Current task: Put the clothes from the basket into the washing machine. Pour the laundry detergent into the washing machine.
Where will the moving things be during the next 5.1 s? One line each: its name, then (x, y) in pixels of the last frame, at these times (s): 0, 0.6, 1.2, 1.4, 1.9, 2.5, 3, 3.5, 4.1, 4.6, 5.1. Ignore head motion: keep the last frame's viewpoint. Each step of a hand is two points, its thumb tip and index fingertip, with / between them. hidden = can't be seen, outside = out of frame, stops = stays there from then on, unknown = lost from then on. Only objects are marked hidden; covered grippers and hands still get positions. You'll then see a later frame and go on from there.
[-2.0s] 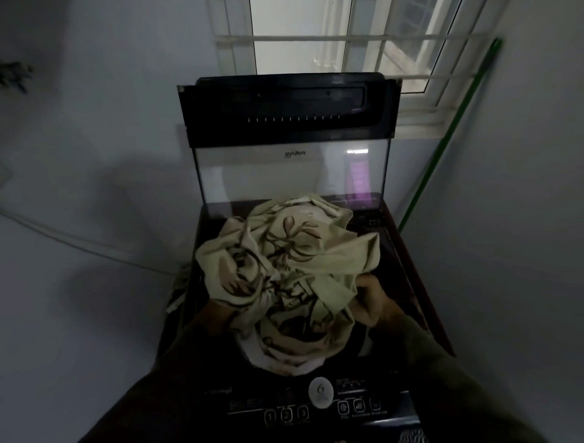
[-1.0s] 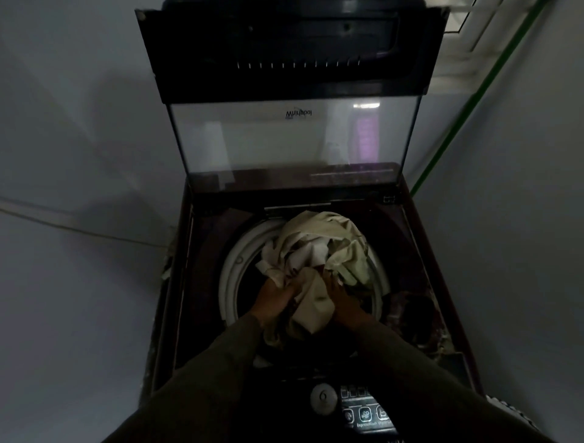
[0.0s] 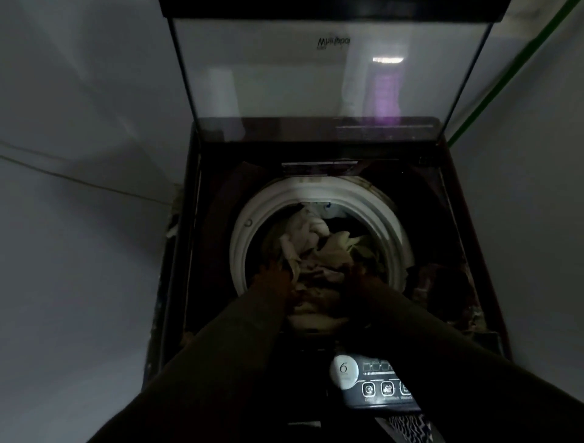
colorful detergent packet: hidden hidden outside outside outside outside (146, 438) (177, 432) (219, 434) outside outside
left hand: (303, 292)/(285, 260) (310, 287)/(297, 248) (224, 386)/(189, 348) outside outside outside outside outside (204, 440)/(191, 427) (257, 431)/(259, 415) outside/(350, 436)
right hand: (334, 281)/(334, 266) (323, 275)/(337, 246) (228, 377)/(238, 307) outside/(195, 383) outside outside outside outside (227, 428)/(225, 427) outside outside

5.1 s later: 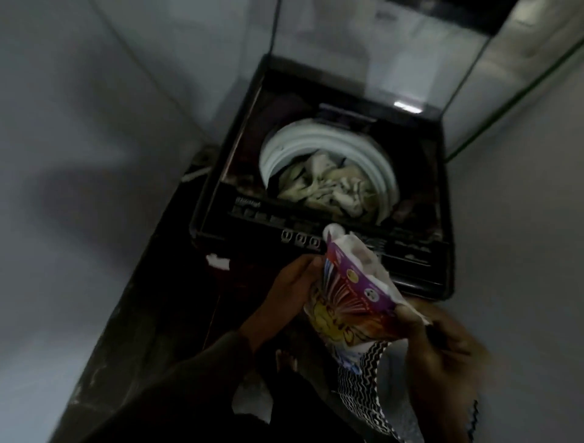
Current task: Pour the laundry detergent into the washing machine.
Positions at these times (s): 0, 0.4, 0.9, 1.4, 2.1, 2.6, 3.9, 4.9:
colorful detergent packet: (354, 297) (465, 297) (471, 279) (456, 264) (453, 269) (448, 267) stops
left hand: (321, 258)/(329, 263) (437, 245)/(458, 268) (432, 243)/(452, 258) (419, 236)/(442, 251) (421, 236)/(449, 255) (421, 230)/(445, 256) (422, 230)/(446, 258) (421, 229)/(442, 263)
right hand: (396, 307)/(398, 308) (575, 271)/(578, 268) (548, 201)/(550, 198) (513, 187)/(515, 183) (504, 193)/(505, 191) (496, 193)/(496, 193) (503, 193)/(503, 192) (499, 188)/(500, 187)

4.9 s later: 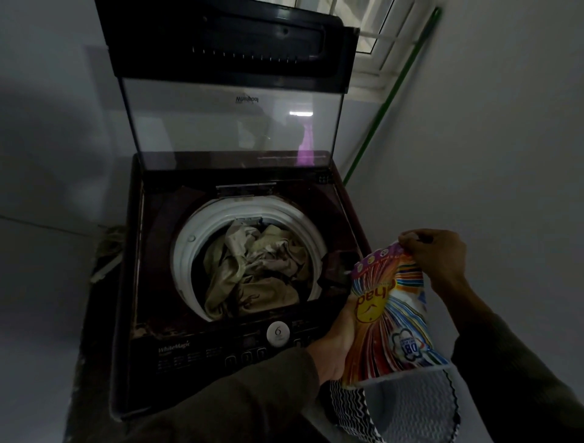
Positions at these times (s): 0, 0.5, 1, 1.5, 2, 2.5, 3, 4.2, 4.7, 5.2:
colorful detergent packet: (391, 318) (384, 318) (375, 333) (398, 343) (406, 326) outside outside outside outside outside
left hand: (357, 294)/(385, 321) (353, 296)/(373, 310) (348, 293)/(367, 310) (355, 295)/(367, 304) (356, 311)/(319, 279) (205, 437)/(175, 389) outside outside outside outside
right hand: (404, 235)/(404, 232) (409, 239)/(410, 237) (424, 258)/(424, 254) (452, 265)/(450, 261) (439, 240)/(435, 238) (260, 285)/(256, 299) outside outside outside outside

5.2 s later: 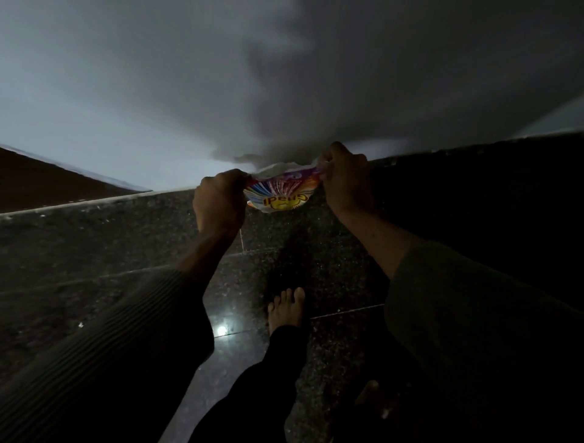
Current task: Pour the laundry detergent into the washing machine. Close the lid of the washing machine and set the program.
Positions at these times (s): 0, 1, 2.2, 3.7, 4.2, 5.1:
colorful detergent packet: (283, 188) (408, 246) (408, 246) hidden hidden hidden
left hand: (239, 177)/(246, 174) (488, 291)/(444, 208) unknown
right hand: (331, 158)/(329, 168) (523, 299)/outside unknown

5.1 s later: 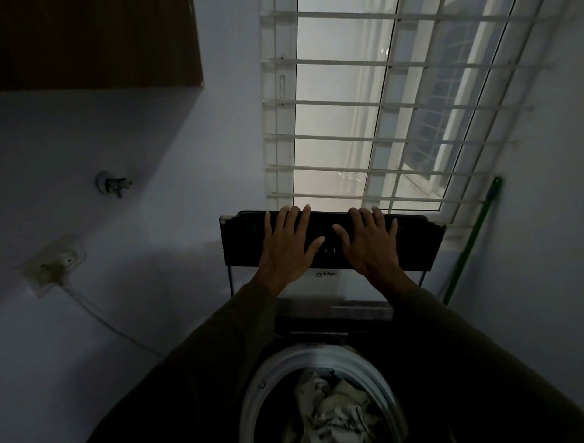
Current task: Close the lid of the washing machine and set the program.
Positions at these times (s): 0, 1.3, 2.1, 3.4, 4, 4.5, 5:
black and glass washing machine lid: (328, 268) (338, 343) (332, 391) (328, 407) (328, 408) stops
left hand: (320, 236)/(304, 208) (333, 371)/(296, 354) outside/(300, 411) outside/(298, 441) outside outside outside
right hand: (338, 226)/(352, 212) (359, 364)/(364, 348) outside/(358, 407) outside/(356, 442) outside outside outside

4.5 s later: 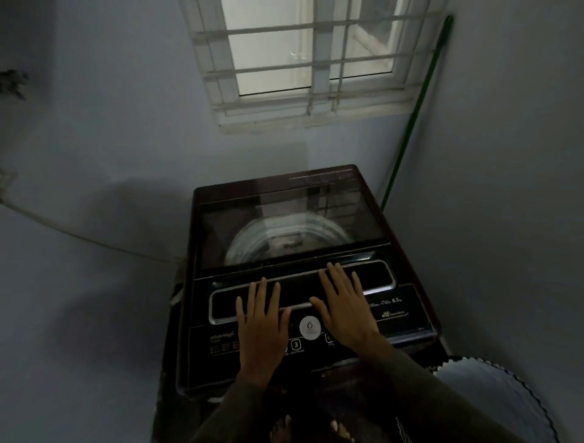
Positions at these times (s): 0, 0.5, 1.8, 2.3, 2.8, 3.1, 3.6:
left hand: (287, 309)/(275, 289) (268, 307)/(257, 281) outside outside outside outside (50, 202)/(19, 176)
right hand: (314, 296)/(323, 271) (287, 302)/(301, 276) (6, 195)/(31, 163) outside outside outside/(34, 172) (83, 216)/(99, 184)

